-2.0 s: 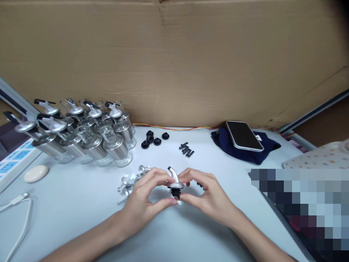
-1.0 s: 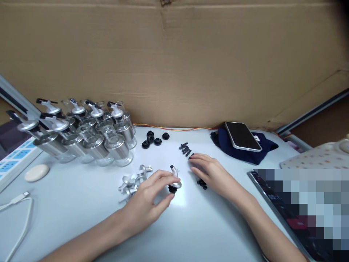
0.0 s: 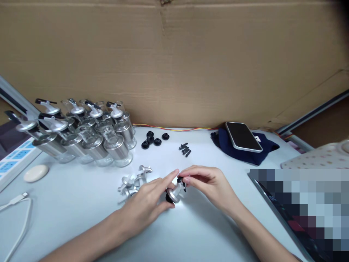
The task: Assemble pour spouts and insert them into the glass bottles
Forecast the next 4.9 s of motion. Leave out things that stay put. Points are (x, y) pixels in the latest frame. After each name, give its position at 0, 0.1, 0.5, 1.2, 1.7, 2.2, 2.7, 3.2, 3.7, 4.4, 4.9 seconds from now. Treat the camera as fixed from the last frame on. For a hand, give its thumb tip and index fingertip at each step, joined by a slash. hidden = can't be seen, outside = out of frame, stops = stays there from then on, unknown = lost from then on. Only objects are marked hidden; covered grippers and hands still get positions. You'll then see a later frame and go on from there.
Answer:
silver pour spout with black stopper: (174, 194) (174, 194) (175, 195) (172, 186) (172, 186) (172, 187) (171, 183) (174, 180) (177, 174) (192, 156) (204, 147)
black spout lever cap: (182, 183) (183, 184) (183, 185) (177, 172) (175, 170) (174, 173) (173, 168) (173, 165) (175, 160) (192, 147) (216, 133)
glass bottle with steel sleeve: (117, 148) (117, 148) (117, 148) (117, 148) (117, 148) (117, 148) (117, 148) (117, 148) (117, 147) (161, 173) (180, 180)
left hand: (169, 203)/(180, 169) (171, 203)/(183, 172) (175, 205)/(185, 179) (175, 200)/(175, 169) (176, 202)/(171, 169) (177, 204)/(172, 170) (176, 200)/(167, 171) (149, 163)/(150, 156) (113, 134)/(103, 120) (161, 152)/(164, 149) (188, 173)/(183, 138)
right hand: (182, 179)/(178, 179) (182, 179)/(178, 181) (182, 179)/(179, 181) (180, 186)/(173, 170) (178, 195)/(173, 169) (175, 196)/(171, 179) (180, 184)/(176, 175) (181, 183)/(176, 179) (182, 178)/(183, 175) (197, 165)/(192, 152) (196, 175)/(212, 141)

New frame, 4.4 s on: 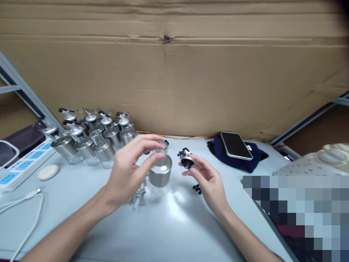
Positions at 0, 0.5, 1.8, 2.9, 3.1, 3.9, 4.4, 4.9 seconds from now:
silver pour spout with black stopper: (187, 159) (196, 150) (181, 161) (179, 167) (180, 168) (181, 165) (173, 156) (115, 138)
black spout lever cap: (186, 151) (202, 139) (185, 148) (185, 158) (185, 158) (183, 156) (174, 147) (111, 129)
glass bottle with steel sleeve: (160, 171) (176, 179) (171, 184) (173, 184) (174, 185) (172, 183) (166, 176) (112, 160)
glass bottle with steel sleeve: (104, 151) (104, 151) (104, 151) (104, 151) (104, 151) (104, 151) (102, 151) (87, 153)
left hand: (160, 152)/(162, 150) (182, 172)/(179, 143) (179, 177)/(181, 162) (181, 176)/(175, 176) (182, 176)/(175, 177) (127, 142)/(135, 136) (99, 140)/(106, 138) unknown
right hand: (191, 166)/(187, 156) (189, 174)/(201, 146) (183, 175)/(178, 161) (188, 173)/(175, 169) (189, 174)/(174, 170) (183, 173)/(179, 171) (176, 164)/(172, 163) (115, 146)/(112, 145)

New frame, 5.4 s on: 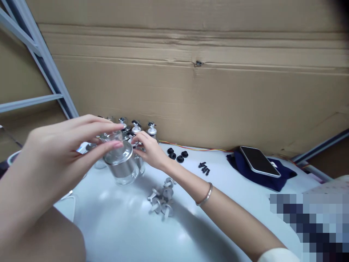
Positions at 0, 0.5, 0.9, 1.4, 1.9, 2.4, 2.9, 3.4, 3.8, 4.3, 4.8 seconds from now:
glass bottle with steel sleeve: (121, 160) (156, 162) (153, 160) (150, 160) stops
silver pour spout: (170, 183) (170, 183) (170, 183) (171, 183) (200, 182) (214, 189) (207, 197) (211, 200) (211, 196) stops
small black spout tip: hidden hidden hidden hidden hidden hidden hidden (226, 192) (211, 182) (212, 182) (215, 185)
left hand: (115, 141)/(118, 129) (161, 150)/(164, 150) (155, 149)/(160, 149) (151, 147)/(154, 147) (194, 191)/(201, 183) (215, 208)/(220, 197) (213, 210)/(217, 201) (217, 212)/(206, 187) (215, 208)/(207, 188) (215, 207)/(205, 187) (216, 209)/(204, 190)
right hand: (133, 149)/(131, 147) (186, 153)/(180, 152) (186, 178)/(179, 173) (176, 183)/(174, 182) (204, 179)/(202, 180) (214, 185)/(213, 188) (224, 192)/(223, 195) (226, 190)/(226, 195) (213, 183)/(208, 184) (214, 185)/(209, 182) (215, 189)/(214, 185)

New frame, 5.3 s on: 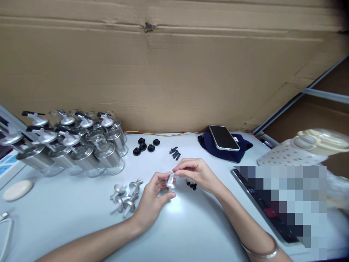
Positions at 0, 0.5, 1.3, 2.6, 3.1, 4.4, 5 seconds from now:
silver pour spout: (171, 183) (172, 184) (168, 181) (179, 159) (177, 166) (172, 174) (169, 165)
black ribbed rubber stopper: (151, 148) (151, 148) (151, 148) (158, 157) (170, 168) (166, 174) (169, 168)
left hand: (176, 194)/(169, 181) (177, 195)/(166, 186) (174, 191)/(160, 184) (158, 158)/(157, 157) (169, 174)/(168, 168) (165, 178)/(169, 172) (164, 168)/(167, 162)
right hand: (173, 174)/(173, 174) (176, 173)/(166, 173) (171, 179)/(168, 177) (178, 163)/(178, 161) (178, 163)/(180, 164) (172, 174)/(175, 175) (169, 171)/(164, 162)

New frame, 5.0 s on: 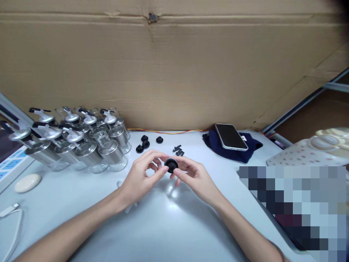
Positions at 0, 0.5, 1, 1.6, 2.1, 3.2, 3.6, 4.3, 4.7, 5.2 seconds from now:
silver pour spout: (172, 164) (172, 168) (170, 170) (170, 172) (169, 173) (166, 165) (166, 166) (167, 167) (168, 167) (168, 172)
small black spout tip: hidden hidden hidden hidden hidden (165, 155) (167, 155) (173, 159) (174, 158) hidden
black ribbed rubber stopper: (171, 167) (172, 172) (170, 173) (170, 175) (169, 176) (165, 172) (164, 172) (162, 169) (162, 168) (163, 172)
black spout lever cap: (182, 154) (182, 154) (182, 154) (182, 154) (182, 154) (182, 154) (181, 160) (177, 167) (179, 164) (178, 167)
left hand: (166, 167)/(169, 161) (171, 173)/(171, 165) (169, 180)/(167, 170) (167, 182)/(166, 173) (167, 182)/(166, 174) (166, 174)/(170, 168) (166, 176)/(173, 171) (167, 174)/(174, 163) (165, 172)/(174, 165) (165, 176)/(175, 165)
right hand: (171, 170)/(167, 161) (172, 173)/(164, 167) (170, 178)/(162, 168) (172, 181)/(161, 172) (174, 181)/(162, 173) (189, 159)/(182, 156) (185, 168)/(180, 167) (184, 166)/(180, 168) (183, 166)/(182, 167) (181, 163)/(178, 159)

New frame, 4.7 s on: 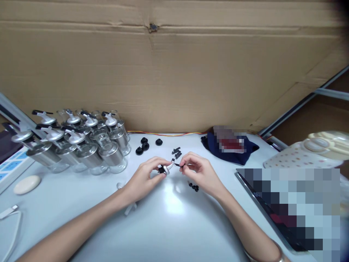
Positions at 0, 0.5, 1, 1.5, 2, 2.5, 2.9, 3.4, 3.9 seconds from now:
silver pour spout: (167, 168) (167, 173) (169, 175) (165, 167) (167, 169) (169, 165) (169, 165) (171, 168) (176, 158)
black ribbed rubber stopper: (161, 170) (163, 174) (164, 178) (162, 173) (165, 175) (168, 172) (168, 172) (170, 173) (175, 163)
black spout lever cap: (178, 165) (177, 168) (177, 170) (168, 157) (168, 161) (169, 155) (167, 155) (168, 158) (176, 150)
left hand: (164, 174)/(173, 166) (164, 178)/(174, 166) (167, 183)/(179, 161) (169, 176)/(168, 154) (170, 179)/(169, 159) (169, 176)/(171, 160) (168, 175)/(171, 168) (168, 178)/(172, 173) (108, 139)/(115, 137)
right hand: (182, 167)/(181, 169) (180, 164)/(177, 161) (177, 166)/(176, 161) (171, 176)/(168, 159) (173, 176)/(170, 170) (176, 170)/(174, 165) (175, 171)/(172, 171) (171, 174)/(173, 169) (178, 163)/(172, 161)

